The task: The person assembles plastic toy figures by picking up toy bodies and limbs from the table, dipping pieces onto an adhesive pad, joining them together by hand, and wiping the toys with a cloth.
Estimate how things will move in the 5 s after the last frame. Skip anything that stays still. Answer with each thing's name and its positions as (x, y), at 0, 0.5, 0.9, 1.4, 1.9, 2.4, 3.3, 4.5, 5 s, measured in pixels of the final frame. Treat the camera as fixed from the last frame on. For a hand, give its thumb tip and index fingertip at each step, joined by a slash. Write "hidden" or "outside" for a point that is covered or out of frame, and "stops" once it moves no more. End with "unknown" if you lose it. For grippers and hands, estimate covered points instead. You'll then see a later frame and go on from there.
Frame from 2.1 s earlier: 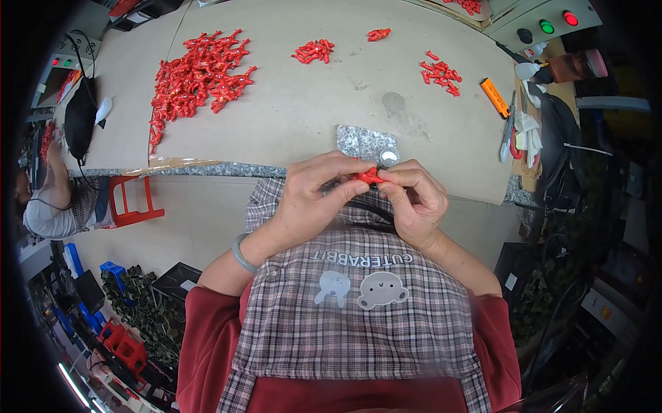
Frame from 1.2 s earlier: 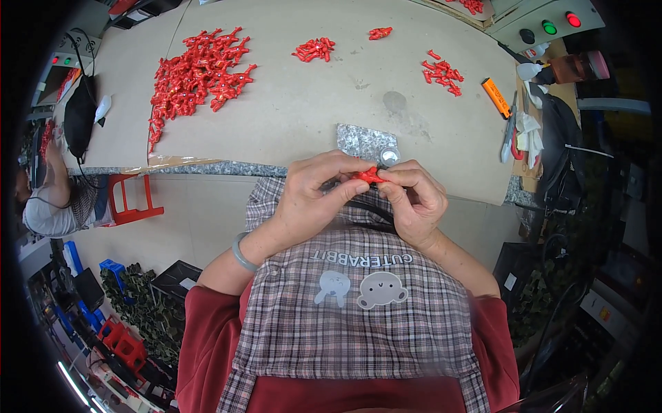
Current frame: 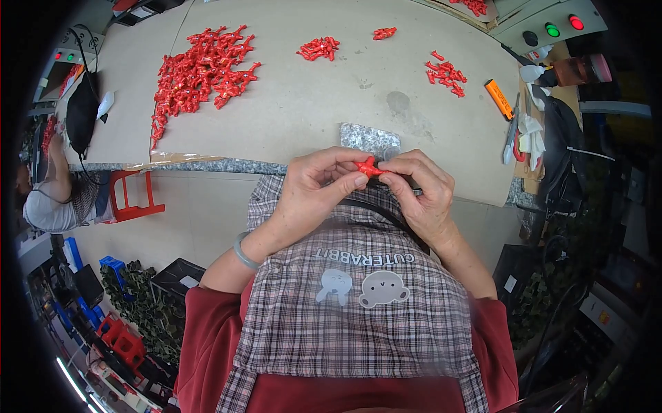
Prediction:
red toy figure body: (368, 167) (370, 170) (368, 165) (368, 163) (368, 166) (368, 164) (372, 171) (426, 143) (422, 151)
left hand: (364, 179)/(368, 157) (364, 182)/(370, 161) (365, 177)/(369, 156) (366, 176)/(358, 149) (367, 177)/(362, 152) (368, 175)/(360, 150) (361, 166)/(354, 147) (356, 189)/(370, 114) (358, 183)/(376, 129)
right hand: (381, 174)/(384, 164) (380, 176)/(384, 172) (380, 172)/(385, 168) (382, 173)/(386, 167) (379, 177)/(387, 172) (379, 175)/(386, 169) (375, 192)/(387, 138) (422, 155)/(420, 132) (428, 165)/(426, 135)

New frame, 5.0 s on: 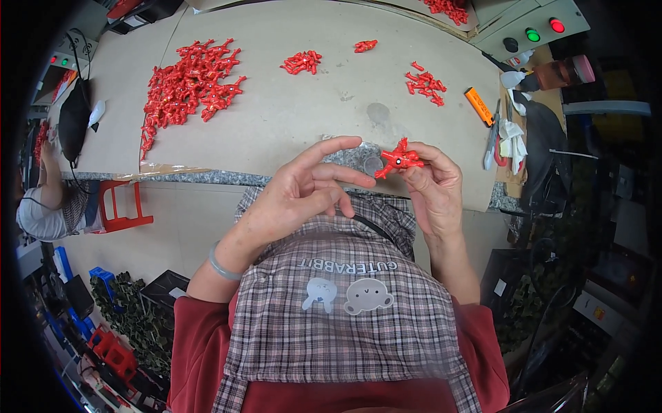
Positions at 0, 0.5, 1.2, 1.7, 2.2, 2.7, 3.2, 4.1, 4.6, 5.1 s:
red toy figure body: (400, 160) (393, 163) (390, 164) (389, 166) (383, 166) (380, 161) (380, 87) hidden hidden hidden
left hand: (338, 193)/(356, 140) (336, 190)/(354, 141) (338, 190)/(354, 145) (338, 190)/(355, 147) (340, 187)/(355, 148) (341, 186)/(355, 151) (331, 185)/(347, 149) (298, 181)/(313, 144) (266, 188)/(283, 103) (324, 211)/(311, 123)
right hand: (406, 174)/(404, 144) (397, 177)/(399, 151) (395, 176)/(392, 151) (395, 175)/(393, 154) (388, 176)/(389, 153) (383, 174)/(386, 146) (388, 98)/(387, 71) unknown

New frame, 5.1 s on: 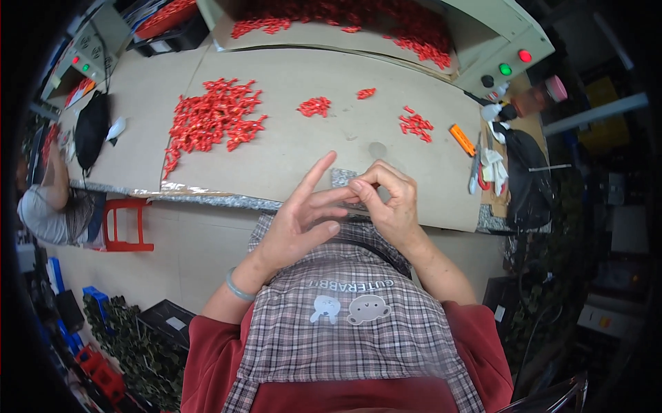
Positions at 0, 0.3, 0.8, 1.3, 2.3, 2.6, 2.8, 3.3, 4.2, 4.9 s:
red toy figure body: (365, 93) (365, 93) (365, 93) (365, 93) (353, 173) (341, 184) (338, 189) (351, 189) stops
small red toy limb: hidden hidden hidden (425, 147) (396, 165) (371, 187) (367, 191) (384, 190) stops
left hand: (337, 225)/(327, 154) (355, 237)/(344, 160) (312, 174)/(310, 140) (346, 101)/(349, 89) (356, 170)/(368, 166) (363, 192)/(365, 187) (361, 195)/(360, 192) (359, 195)/(370, 181) (348, 196)/(359, 186) (349, 197)/(361, 187)
right hand: (354, 183)/(358, 185) (356, 190)/(371, 202) (425, 140)/(425, 133) (431, 134)/(434, 131) (399, 168)/(402, 159) (372, 190)/(374, 177) (367, 195)/(369, 182) (388, 192)/(386, 185) (391, 196)/(389, 191) (393, 194)/(391, 189)

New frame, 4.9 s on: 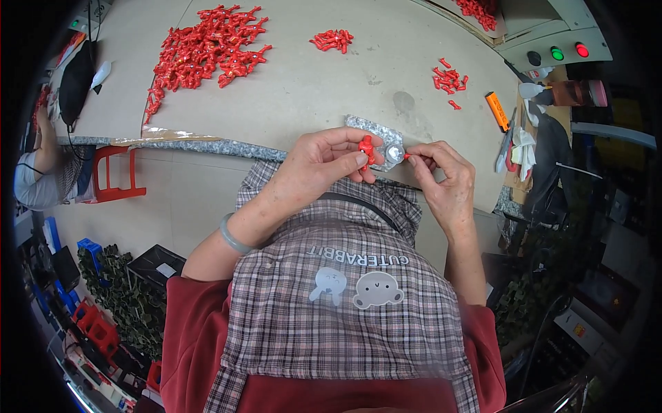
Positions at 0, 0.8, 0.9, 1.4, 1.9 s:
small red toy limb: (407, 156) (406, 155) (409, 155) (389, 159) (384, 164)
left hand: (365, 156)/(380, 144) (370, 159)/(380, 146) (371, 159)/(381, 146) (370, 164)/(379, 146) (372, 167)/(382, 153)
right hand: (415, 158)/(413, 151) (412, 159)/(409, 147) (413, 162)/(408, 148) (397, 167)/(399, 155) (388, 169)/(391, 156)

